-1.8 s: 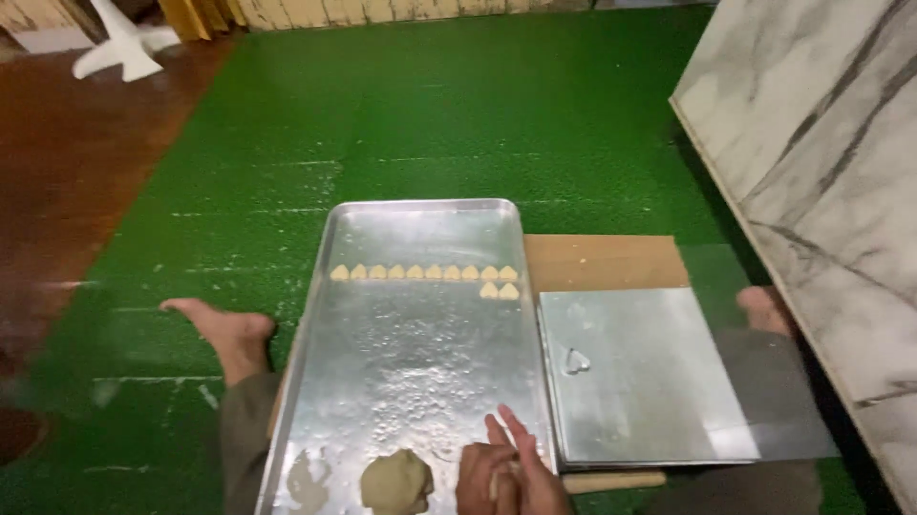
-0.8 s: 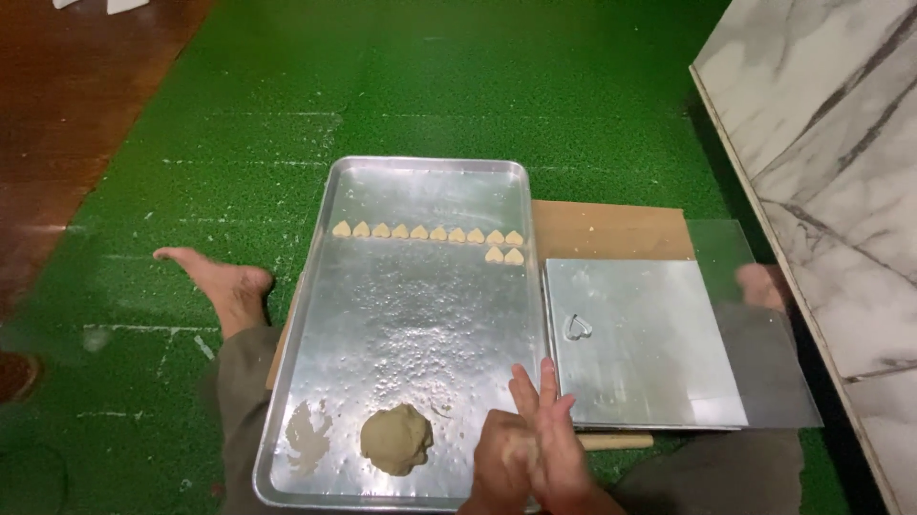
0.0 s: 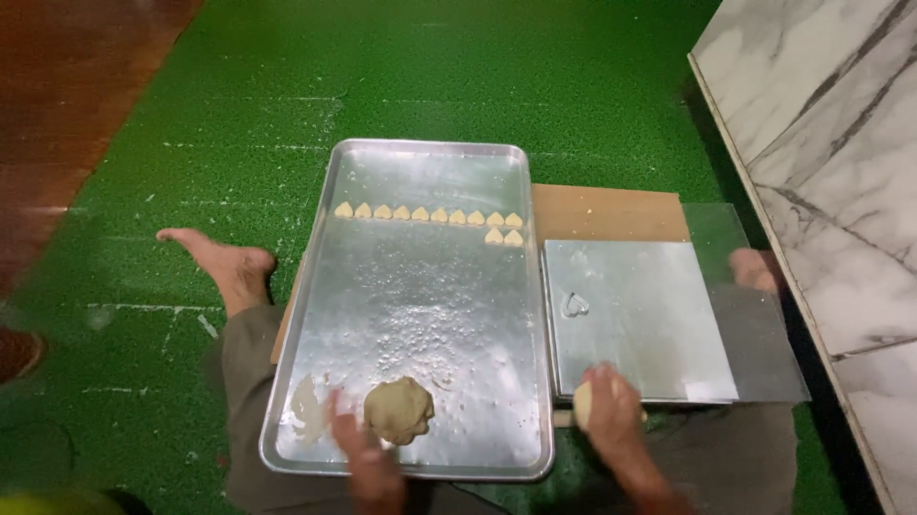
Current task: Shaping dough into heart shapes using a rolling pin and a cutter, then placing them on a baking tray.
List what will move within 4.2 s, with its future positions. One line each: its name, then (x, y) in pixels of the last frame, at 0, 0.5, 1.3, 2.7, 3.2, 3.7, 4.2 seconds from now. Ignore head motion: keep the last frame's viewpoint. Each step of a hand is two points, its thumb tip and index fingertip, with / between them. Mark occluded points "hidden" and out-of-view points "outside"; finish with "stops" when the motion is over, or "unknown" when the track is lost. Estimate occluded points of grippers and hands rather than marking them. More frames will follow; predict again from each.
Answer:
small piece of dough: (585, 403) (599, 347) (580, 333) (591, 356) stops
left hand: (369, 449)/(354, 401) (198, 485)/(161, 487) (171, 267)/(220, 289) (512, 489)/(525, 460) (512, 485)/(535, 466) (516, 481)/(542, 460) (522, 474)/(529, 468)
right hand: (600, 374)/(582, 388) (598, 346)/(594, 330) (578, 340)/(574, 328) (648, 399)/(637, 429) (646, 403)/(643, 426) (654, 394)/(647, 410) (668, 405)/(664, 429)

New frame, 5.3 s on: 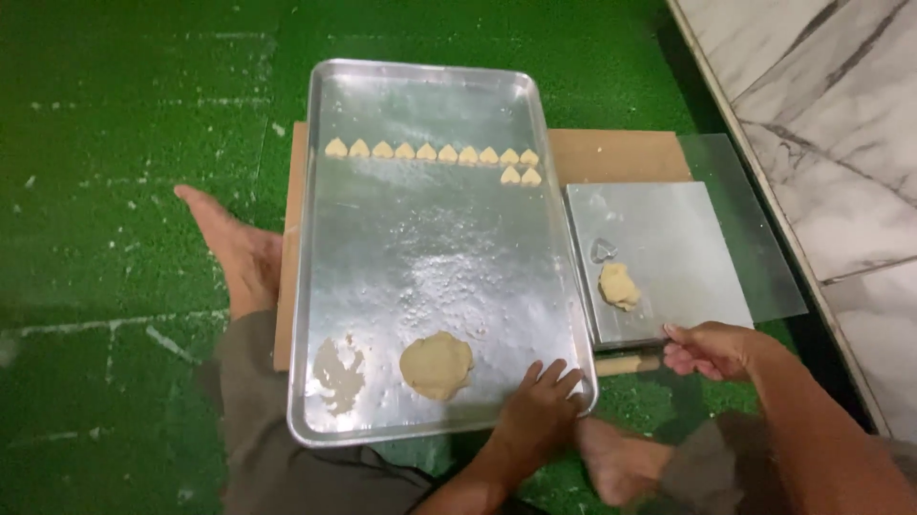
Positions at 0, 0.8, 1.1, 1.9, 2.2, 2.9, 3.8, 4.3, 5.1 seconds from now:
small piece of dough: (619, 285) (652, 296) (681, 269) (694, 261) (703, 250) (809, 228) (707, 261) (693, 279) (700, 288)
left hand: (574, 409)/(581, 397) (627, 431)/(624, 400) (624, 416)/(622, 389) (648, 371)/(642, 322) (622, 375)/(620, 325) (616, 371)/(611, 323) (654, 305)/(639, 273) (668, 286)/(658, 275) (655, 285)/(660, 294)
right hand: (669, 327)/(669, 354) (635, 323)/(632, 288) (661, 285)/(653, 276) (668, 273)/(668, 260) (684, 259)/(680, 246) (791, 236)/(797, 228) (682, 282)/(683, 265) (667, 301)/(661, 284) (676, 308)/(674, 284)

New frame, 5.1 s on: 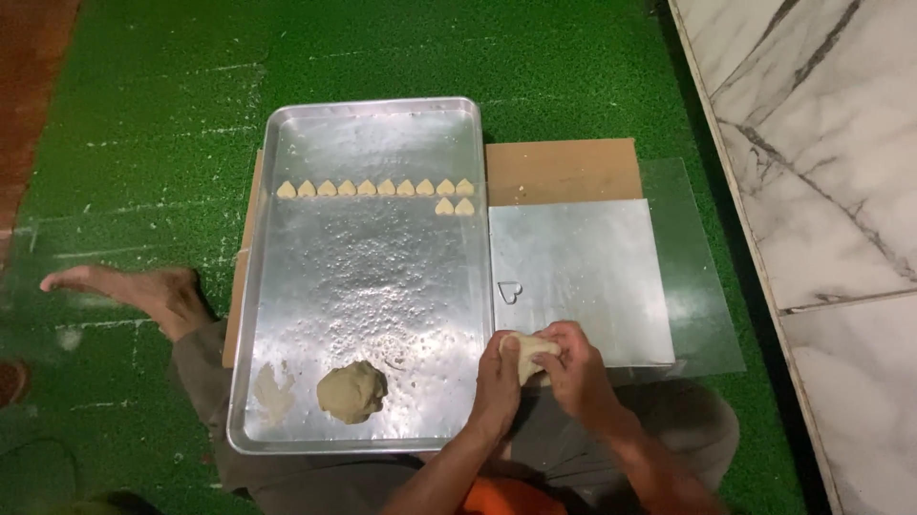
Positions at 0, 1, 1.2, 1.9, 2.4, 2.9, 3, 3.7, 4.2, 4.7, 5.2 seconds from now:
small piece of dough: (532, 355) (533, 368) (543, 369) (534, 354) (527, 361) (490, 358) (487, 352) (469, 359) (469, 386) (465, 412) (481, 424)
left hand: (510, 340)/(527, 345) (506, 338)/(528, 353) (516, 344)/(535, 345) (524, 359)/(517, 328) (506, 353)/(525, 358) (464, 325)/(481, 337) (455, 329)/(463, 316) (470, 363)/(455, 325) (474, 404)/(472, 350) (471, 424)/(477, 408) (483, 438)/(485, 426)
right hand: (540, 360)/(542, 337) (540, 381)/(534, 337) (557, 359)/(553, 351) (547, 349)/(552, 321) (536, 376)/(526, 339) (502, 373)/(504, 347) (495, 368)/(497, 345) (489, 380)/(491, 364) (478, 401)/(470, 364) (484, 418)/(478, 407) (492, 437)/(494, 424)

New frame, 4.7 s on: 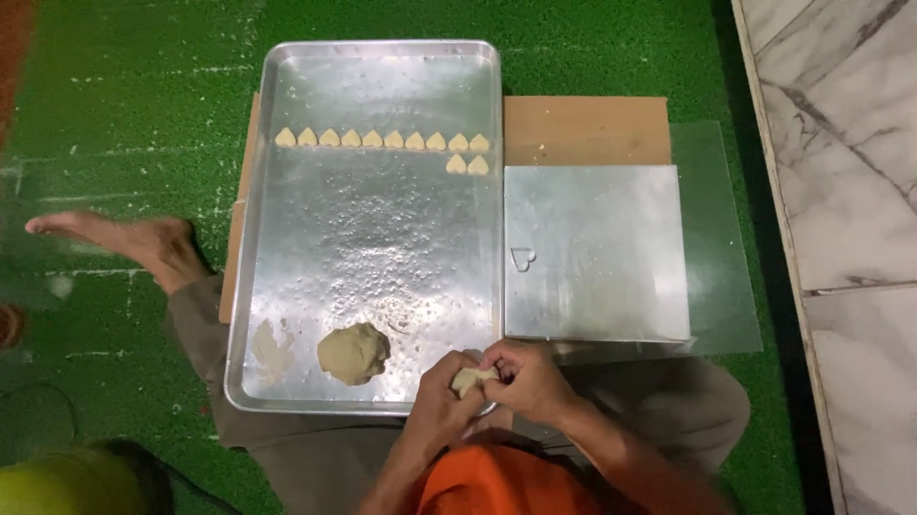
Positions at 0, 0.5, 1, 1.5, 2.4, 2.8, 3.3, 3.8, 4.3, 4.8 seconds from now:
small piece of dough: (473, 379) (488, 391) (598, 367) (537, 335) (474, 333) hidden hidden hidden (468, 309) hidden
wooden rolling pin: (565, 348) (565, 348) (565, 348) hidden hidden (568, 375) (633, 444) (673, 426) (591, 327) (576, 317)
heart-shaped metal cutter: (523, 259) (523, 259) (523, 259) (523, 259) (523, 259) (523, 259) (576, 270) (607, 265) stops
left hand: (479, 391)/(485, 376) (490, 406)/(493, 394) (409, 386)/(429, 371) (514, 374)/(507, 322) (483, 339)/(479, 318) (473, 305)/(489, 298) (569, 276)/(567, 258) (498, 263)/(496, 247) (473, 305)/(471, 299) (495, 253)/(484, 274)
right hand: (491, 386)/(486, 375) (499, 404)/(501, 391) (610, 385)/(591, 364) (551, 335)/(541, 325) (529, 359)/(528, 343) (546, 367)/(551, 367) (629, 448)/(622, 429) (677, 439)/(663, 414) (586, 344)/(580, 309) (709, 261)/(772, 236)

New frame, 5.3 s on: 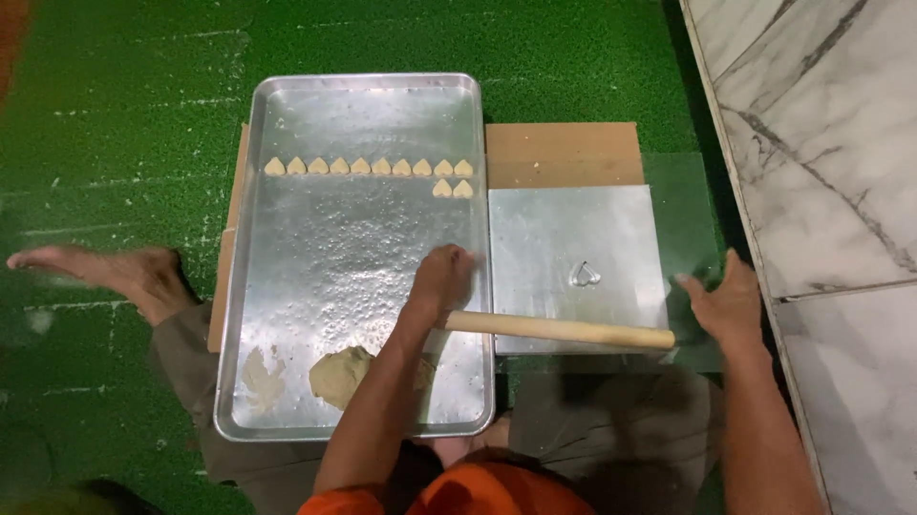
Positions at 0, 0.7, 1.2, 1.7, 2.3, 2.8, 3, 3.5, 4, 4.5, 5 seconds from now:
small piece of dough: hidden (533, 338) (511, 350) (536, 335) (529, 343) (526, 331) (527, 337) (530, 337) (538, 368) (562, 339) (571, 327)
left hand: (471, 258)/(465, 267) (531, 353)/(533, 333) (502, 367)/(504, 349) (517, 340)/(528, 330) (529, 352)/(532, 335) (519, 332)/(520, 324) (532, 339)/(533, 333) (523, 334)/(523, 325) (528, 368)/(534, 361) (328, 343)/(352, 363) (264, 384)/(282, 381)
right hand: (685, 280)/(732, 256) (545, 346)/(542, 329) (524, 359)/(516, 345) (539, 350)/(538, 324) (543, 353)/(541, 326) (536, 337)/(533, 315) (538, 345)/(540, 313) (542, 337)/(539, 326) (552, 362)/(542, 358) (564, 348)/(566, 327) (573, 331)/(578, 316)

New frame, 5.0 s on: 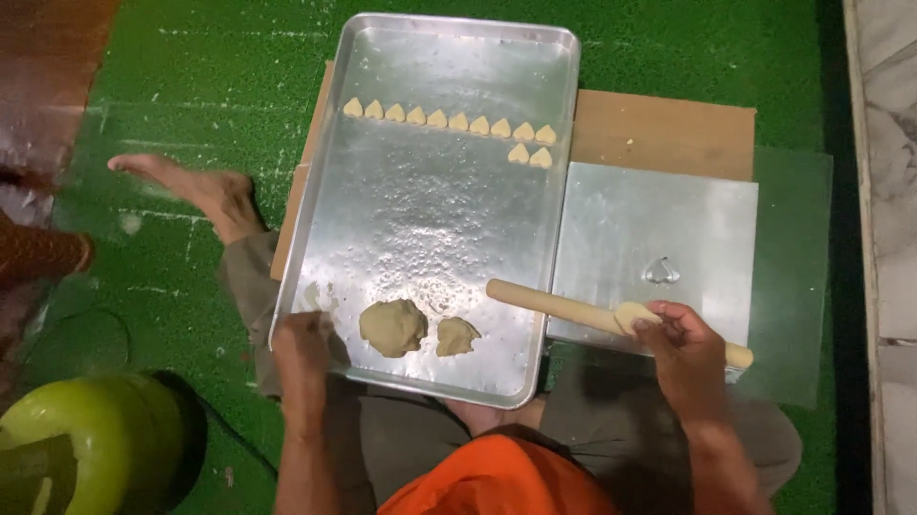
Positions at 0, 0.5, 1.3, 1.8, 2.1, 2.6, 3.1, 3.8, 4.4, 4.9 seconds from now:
small piece of dough: (635, 318) (658, 309) (599, 307) (596, 294) (591, 273) (593, 275) (582, 308) stops
wooden rolling pin: (616, 322) (616, 322) (616, 322) (624, 345) (629, 347) (742, 329) (670, 329) (637, 323) (634, 295) (633, 313)
left hand: (313, 321)/(329, 321) (551, 287)/(575, 265) (598, 307)/(603, 301) (596, 282)/(600, 280) (570, 341)/(571, 308) (592, 282)/(599, 261) (563, 321)/(570, 293) (555, 292)/(557, 264) (564, 248)/(562, 220) (563, 286)/(562, 257)
right hand: (637, 322)/(645, 307) (660, 318)/(671, 301) (619, 310)/(620, 293) (611, 351)/(609, 330) (615, 353)/(612, 328) (714, 323)/(733, 302) (653, 335)/(652, 309) (621, 319)/(628, 281) (630, 265)/(644, 229) (618, 305)/(634, 269)

